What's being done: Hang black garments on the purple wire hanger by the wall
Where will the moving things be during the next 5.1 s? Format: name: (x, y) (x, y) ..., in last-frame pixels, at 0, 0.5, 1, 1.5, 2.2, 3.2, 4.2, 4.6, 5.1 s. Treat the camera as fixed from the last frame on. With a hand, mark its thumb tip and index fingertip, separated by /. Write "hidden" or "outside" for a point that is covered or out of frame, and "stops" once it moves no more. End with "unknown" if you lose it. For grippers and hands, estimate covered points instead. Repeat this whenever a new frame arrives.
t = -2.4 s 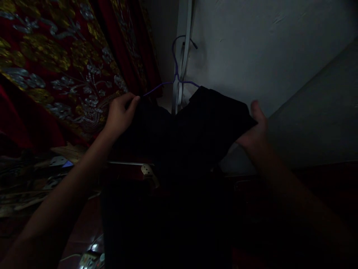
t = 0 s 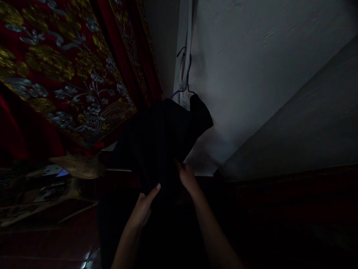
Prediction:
black short-sleeved garment: (162, 149) (172, 148) (179, 146) (179, 145) (176, 139) (183, 146) (177, 146) (185, 160) (182, 171)
left hand: (160, 182)/(159, 182) (167, 185)/(159, 175) (176, 183)/(179, 179) (176, 182)/(180, 179) (184, 155)/(186, 148) (183, 117)/(184, 120) unknown

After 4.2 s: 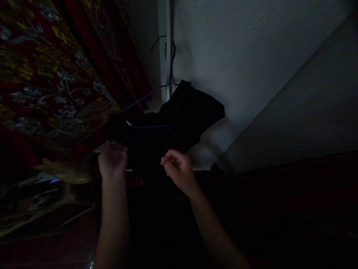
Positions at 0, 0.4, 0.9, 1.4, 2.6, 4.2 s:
black short-sleeved garment: (165, 146) (176, 159) (172, 171) (168, 161) (166, 164) (185, 150)
purple wire hanger: (169, 88) (169, 88) (169, 88) (169, 88) (181, 95) (173, 88)
right hand: (163, 158)/(167, 165) (190, 160)/(190, 169) (171, 161)/(170, 158) (182, 115)/(181, 117) (200, 129)/(202, 134) (242, 110)/(220, 125)

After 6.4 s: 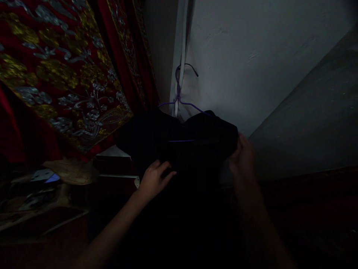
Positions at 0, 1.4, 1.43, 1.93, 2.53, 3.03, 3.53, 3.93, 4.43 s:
black short-sleeved garment: (179, 164) (175, 153) (175, 153) (181, 158) (165, 155) (170, 184) (164, 190) (165, 186) (188, 192)
left hand: (173, 172)/(171, 169) (175, 180)/(177, 180) (175, 179)/(178, 179) (186, 124)/(184, 127) (117, 156)/(122, 162) (164, 169)/(165, 171) (154, 165)/(156, 166) (150, 167)/(155, 169) (171, 189)/(175, 184)

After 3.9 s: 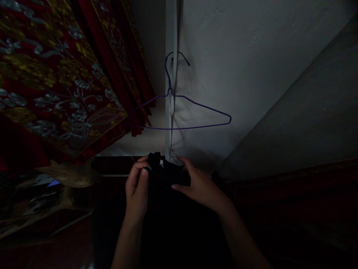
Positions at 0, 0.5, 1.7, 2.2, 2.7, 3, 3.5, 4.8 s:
black short-sleeved garment: (163, 187) (187, 193) (179, 155) (183, 163) (180, 162) (181, 162) (172, 172) (172, 164)
purple wire hanger: (171, 106) (171, 106) (172, 100) (168, 100) (172, 99) (173, 98) (125, 117) (176, 88)
left hand: (146, 169)/(151, 170) (170, 189)/(174, 183) (136, 118)/(145, 110) (139, 112)/(140, 108) (138, 113)/(141, 112) (139, 111)/(143, 108) (127, 107)/(131, 113) (133, 152)/(131, 146)
right hand: (172, 188)/(174, 160) (192, 162)/(195, 167) (229, 113)/(228, 106) unknown

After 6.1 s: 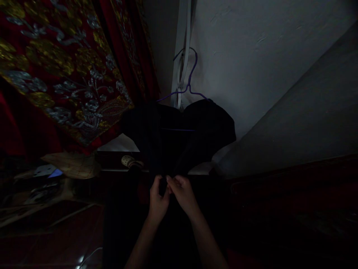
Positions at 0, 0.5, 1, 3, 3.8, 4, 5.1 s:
black short-sleeved garment: (173, 146) (174, 146) (176, 146) (175, 167) (187, 205) (190, 194) (185, 174)
purple wire hanger: (187, 96) (187, 96) (187, 96) (187, 96) (187, 96) (187, 96) (195, 103)
left hand: (168, 186)/(167, 178) (171, 183)/(175, 180) (176, 182)/(178, 182) unknown
right hand: (166, 176)/(170, 187) (173, 181)/(175, 184) (179, 178)/(178, 182) (180, 174)/(181, 182) (187, 186)/(192, 191) (196, 155)/(191, 154) (206, 138)/(212, 144)

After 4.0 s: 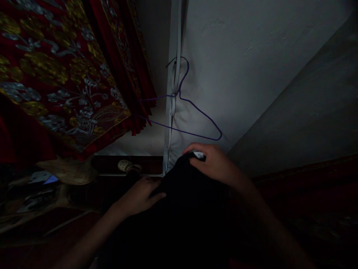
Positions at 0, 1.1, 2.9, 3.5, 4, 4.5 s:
black short-sleeved garment: (185, 198) (179, 179) (186, 153) (191, 169) (188, 165) (175, 209)
purple wire hanger: (176, 108) (190, 107) (181, 98) (179, 97) (179, 92) (137, 170)
left hand: (166, 193)/(164, 193) (138, 114)/(147, 113) (143, 113)/(148, 112) (171, 104)/(174, 99) (170, 107)/(179, 99) (132, 173)/(129, 182)
right hand: (190, 158)/(185, 158) (200, 141)/(206, 147) (250, 112)/(229, 120) (243, 139)/(229, 152) (241, 170)/(224, 162) (194, 164)/(191, 150)

